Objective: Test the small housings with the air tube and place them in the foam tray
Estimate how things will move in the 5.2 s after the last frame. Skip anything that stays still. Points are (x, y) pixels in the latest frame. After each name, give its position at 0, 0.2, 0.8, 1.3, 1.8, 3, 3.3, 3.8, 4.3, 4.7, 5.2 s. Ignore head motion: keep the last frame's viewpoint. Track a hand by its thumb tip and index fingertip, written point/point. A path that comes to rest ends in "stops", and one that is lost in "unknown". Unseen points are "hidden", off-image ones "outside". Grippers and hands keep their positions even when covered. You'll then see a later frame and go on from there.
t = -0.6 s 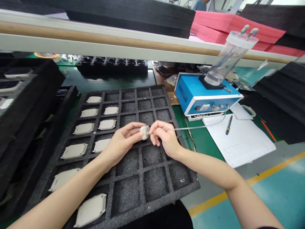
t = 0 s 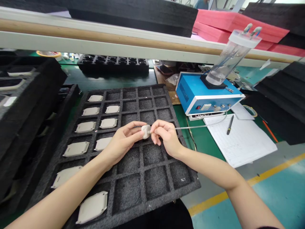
beige watch housing: (146, 132) (146, 132) (146, 132) (146, 132) (146, 132) (146, 132) (146, 132) (139, 127) (110, 92) (114, 97) (113, 97)
clear air tube: (192, 127) (191, 127) (192, 127) (192, 127) (192, 127) (192, 128) (193, 128) (199, 132) (203, 129) (205, 128) (186, 129)
left hand: (147, 131)/(147, 125) (147, 132)/(147, 126) (147, 132)/(147, 125) (147, 132)/(147, 125) (147, 132)/(147, 126) (146, 132)/(147, 126) (146, 133)/(147, 126) (133, 124)/(142, 122) (112, 93)/(107, 90) (113, 94)/(109, 92) (122, 99)/(119, 95)
right hand: (155, 131)/(152, 133) (155, 131)/(152, 134) (155, 131)/(153, 133) (154, 131)/(152, 134) (155, 131)/(152, 134) (155, 131)/(152, 133) (154, 132)/(152, 134) (161, 125)/(160, 127) (158, 127)/(157, 129) (156, 130)/(155, 132) (155, 132)/(153, 133)

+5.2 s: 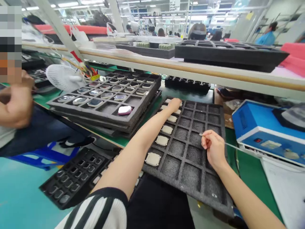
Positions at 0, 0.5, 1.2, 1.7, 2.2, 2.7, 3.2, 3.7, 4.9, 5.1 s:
beige watch housing: (120, 97) (120, 97) (123, 95) (188, 137) (198, 136) stops
clear air tube: (238, 148) (239, 150) (239, 148) (250, 153) (242, 150) (222, 142) (221, 142) (220, 142) (250, 152) (247, 151)
left hand: (186, 106)/(185, 103) (168, 120)/(171, 119) (127, 99)/(124, 95) (187, 141)/(194, 121) (197, 143)/(200, 132) (198, 145)/(201, 133) (198, 145)/(201, 134) stops

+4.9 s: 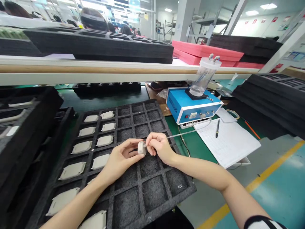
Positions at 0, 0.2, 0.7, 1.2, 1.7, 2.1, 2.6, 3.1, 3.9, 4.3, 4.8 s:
beige watch housing: (142, 148) (141, 148) (141, 148) (141, 148) (142, 148) (141, 148) (141, 149) (141, 149) (141, 149) (139, 149) (129, 166)
clear air tube: (183, 134) (182, 133) (182, 134) (182, 134) (182, 133) (182, 133) (182, 133) (182, 133) (182, 134) (183, 137) (191, 139)
left hand: (145, 154)/(143, 142) (145, 154)/(143, 142) (144, 154)/(143, 142) (145, 154)/(143, 142) (145, 154)/(143, 142) (145, 154)/(143, 142) (145, 154)/(143, 142) (144, 155)/(142, 143) (145, 154)/(143, 142) (142, 151)/(141, 140) (131, 173)/(135, 165)
right hand: (149, 144)/(148, 146) (149, 144)/(147, 146) (149, 143)/(148, 146) (149, 143)/(147, 146) (149, 143)/(147, 146) (149, 143)/(147, 146) (149, 143)/(147, 146) (149, 144)/(147, 146) (149, 144)/(147, 146) (152, 140)/(151, 142) (155, 139)/(154, 140)

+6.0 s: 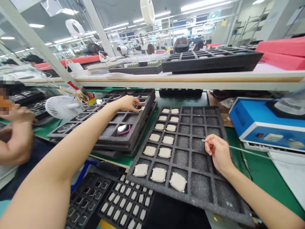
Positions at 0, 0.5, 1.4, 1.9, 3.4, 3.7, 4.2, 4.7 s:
beige watch housing: (137, 106) (181, 135) (187, 135) (193, 150) (197, 144) stops
clear air tube: (253, 153) (256, 154) (252, 151) (248, 150) (229, 145) (228, 145) (228, 145) (246, 147)
left hand: (139, 112)/(141, 107) (181, 139)/(183, 123) (189, 133)/(194, 132) (195, 150)/(196, 146) (200, 151)/(202, 140) (200, 152)/(202, 140) (200, 152)/(201, 140) (202, 149)/(201, 140)

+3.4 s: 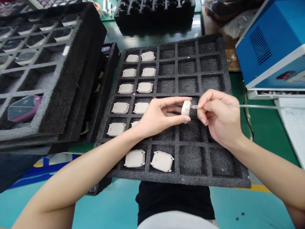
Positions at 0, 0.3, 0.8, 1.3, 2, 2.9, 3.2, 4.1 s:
clear air tube: (253, 106) (250, 106) (249, 106) (285, 104) (283, 105) (284, 105) (282, 105) hidden

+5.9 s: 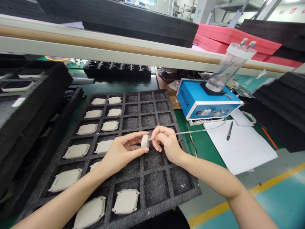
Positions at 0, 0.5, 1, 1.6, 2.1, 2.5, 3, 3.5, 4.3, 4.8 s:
beige watch housing: (145, 142) (144, 139) (131, 159) (132, 168) stops
beige watch housing: hidden outside outside outside outside outside (143, 139) (148, 140) stops
clear air tube: (192, 132) (200, 137) (199, 139) (192, 135) (190, 135) (191, 135) (201, 139) (182, 134) (174, 134) (173, 135)
left hand: (150, 148)/(150, 134) (144, 142)/(146, 130) (136, 157)/(138, 152) outside/(25, 146) outside outside (147, 152)/(145, 134) (151, 149)/(150, 135) stops
right hand: (156, 137)/(154, 140) (163, 131)/(162, 133) (163, 134)/(161, 136) (159, 136)/(159, 137) (157, 135)/(157, 137) (157, 136)/(156, 138) (162, 133)/(161, 135) (158, 135)/(157, 139) (153, 131)/(156, 140) (153, 130)/(156, 140)

